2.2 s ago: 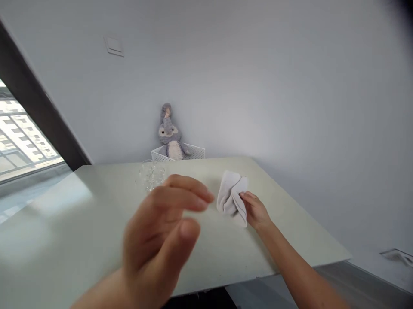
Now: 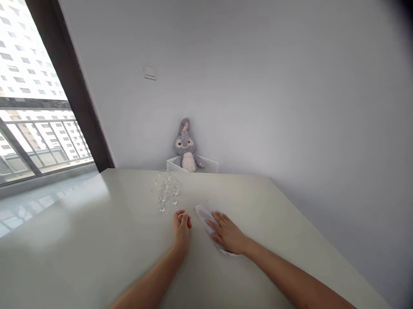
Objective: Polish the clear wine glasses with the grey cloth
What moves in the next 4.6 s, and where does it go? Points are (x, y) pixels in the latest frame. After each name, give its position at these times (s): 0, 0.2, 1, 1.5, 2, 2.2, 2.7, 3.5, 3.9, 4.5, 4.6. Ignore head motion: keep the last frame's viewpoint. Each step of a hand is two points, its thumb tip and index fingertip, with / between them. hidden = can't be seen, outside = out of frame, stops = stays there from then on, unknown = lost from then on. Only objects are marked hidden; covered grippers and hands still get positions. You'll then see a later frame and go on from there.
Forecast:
grey cloth: (210, 225) (203, 228) (207, 233) (209, 235) (231, 214) (215, 220) (218, 220) (225, 223) (224, 225) (220, 226) (221, 227)
clear wine glass: (175, 192) (175, 192) (174, 190) (184, 194) (198, 201) (199, 205) (205, 206) (208, 205) (210, 207) (213, 210) (214, 212)
left hand: (187, 215)/(186, 212) (187, 215)/(185, 212) (171, 193)/(173, 192) (173, 197)/(181, 198) (190, 197)/(193, 197) (200, 202)/(199, 200) (213, 212)/(211, 201) (210, 209)/(206, 198) (210, 209)/(207, 198) (218, 219)/(215, 202) (218, 220)/(216, 204)
right hand: (213, 236)/(207, 221) (203, 243)/(196, 227) (209, 239)/(205, 227) (205, 246)/(202, 228) (239, 202)/(236, 204) (226, 213)/(220, 208) (219, 218)/(212, 212) (235, 208)/(234, 210) (227, 210)/(222, 209) (220, 219)/(217, 212) (222, 219)/(218, 211)

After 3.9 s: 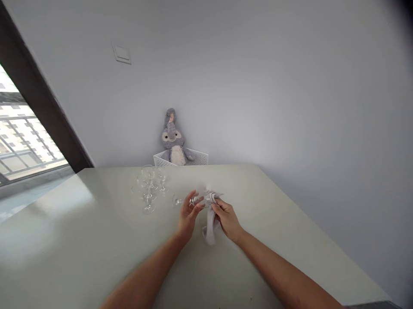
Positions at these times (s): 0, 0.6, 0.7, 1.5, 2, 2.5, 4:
left hand: (198, 203)/(194, 191) (206, 212)/(203, 195) (206, 213)/(204, 196) (202, 206)/(204, 200) (203, 207)/(203, 198) (203, 207)/(203, 196) (197, 201)/(202, 203)
right hand: (214, 202)/(210, 201) (208, 212)/(204, 205) (210, 211)/(206, 204) (206, 218)/(201, 209) stops

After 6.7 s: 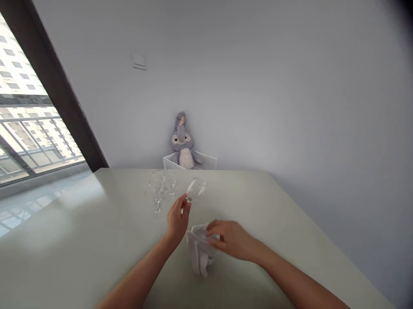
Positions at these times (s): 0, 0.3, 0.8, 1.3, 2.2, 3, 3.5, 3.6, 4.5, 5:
grey cloth: (201, 248) (210, 253) (210, 253) (210, 253) (210, 252) (216, 203) (199, 212) (204, 215) (214, 226) (217, 227)
clear wine glass: (194, 192) (212, 199) (250, 179) stops
clear wine glass: (172, 184) (172, 184) (172, 184) (172, 184) (177, 186) (191, 187) (197, 197) (200, 201) (205, 209) (208, 211)
left hand: (189, 204)/(189, 196) (207, 212)/(208, 203) (205, 219)/(208, 217) (180, 203)/(178, 200) (172, 188)/(177, 191) (184, 189)/(188, 185) (195, 197)/(194, 192) (201, 201)/(201, 197) (209, 210)/(211, 203) (211, 211)/(213, 203)
right hand: (210, 239)/(206, 237) (203, 210)/(202, 206) (243, 184)/(243, 184) (250, 192)/(250, 188) (211, 235)/(214, 237) (222, 188)/(225, 193) (202, 205)/(200, 199) (204, 208)/(202, 207) (215, 210)/(211, 214) (216, 211)/(213, 214)

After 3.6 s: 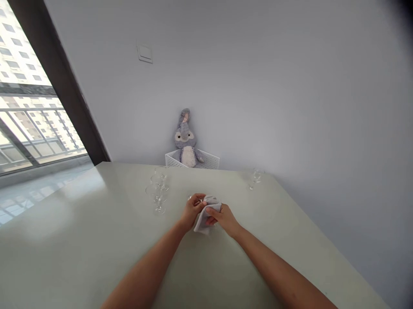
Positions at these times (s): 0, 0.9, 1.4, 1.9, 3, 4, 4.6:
grey cloth: (206, 215) (217, 227) (221, 229) (221, 219) (207, 213) (200, 214) (197, 217)
clear wine glass: (204, 202) (209, 210) (212, 212) (218, 211) (203, 220) (199, 201) (187, 212)
left hand: (205, 201)/(204, 197) (212, 211)/(214, 204) (215, 213)/(217, 204) (209, 207)/(214, 200) (197, 222)/(196, 229) (189, 215)/(197, 207) (190, 209)/(188, 201)
right hand: (207, 209)/(205, 208) (218, 211)/(214, 215) (220, 213)/(216, 215) (226, 206)/(222, 210) (203, 236)/(197, 216) (196, 211)/(195, 208) (196, 226)/(195, 222)

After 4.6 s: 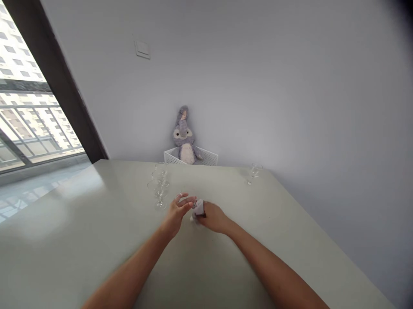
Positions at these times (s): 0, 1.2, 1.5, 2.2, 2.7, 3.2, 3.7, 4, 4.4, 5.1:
grey cloth: (198, 209) (192, 250) (192, 250) (192, 250) (192, 250) (192, 250) (191, 252) (214, 226) (209, 218) (204, 219)
clear wine glass: (189, 203) (186, 204) (219, 195) (260, 183) stops
clear wine glass: (159, 194) (159, 194) (159, 194) (159, 194) (159, 194) (159, 196) (174, 196) (188, 191) (194, 198) (197, 203)
left hand: (191, 202)/(188, 195) (196, 211)/(183, 195) (204, 217)/(195, 197) (197, 212)/(195, 203) (170, 202)/(170, 206) (147, 200)/(157, 196) (167, 196)/(170, 200) (182, 191)/(181, 190) (191, 200)/(187, 193) (199, 206)/(195, 198)
right hand: (197, 219)/(196, 215) (198, 217)/(199, 211) (217, 202)/(215, 202) (255, 190)/(255, 188) (228, 205)/(227, 208) (190, 230)/(199, 237) (189, 238)/(197, 237) (215, 200)/(218, 204) (206, 207)/(205, 195) (201, 218)/(196, 206)

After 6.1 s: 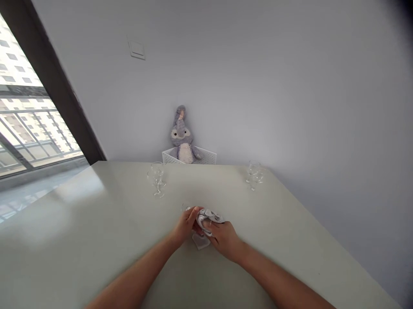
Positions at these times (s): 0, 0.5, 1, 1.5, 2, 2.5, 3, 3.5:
grey cloth: (206, 227) (211, 226) (219, 216) (208, 209) (211, 212) (214, 214) (211, 220) (207, 211)
clear wine glass: (200, 215) (206, 212) (208, 220) (205, 216) (216, 209) (214, 207) (199, 207) (192, 207)
left hand: (200, 208)/(206, 207) (197, 213)/(193, 207) (205, 217)/(204, 234) (197, 219)/(197, 225) (207, 221)/(208, 205) (209, 226)/(208, 204) (200, 208)/(197, 200) (188, 198)/(186, 198)
right hand: (205, 232)/(202, 227) (213, 216)/(209, 215) (224, 219)/(214, 216) (209, 229)/(201, 213) unknown

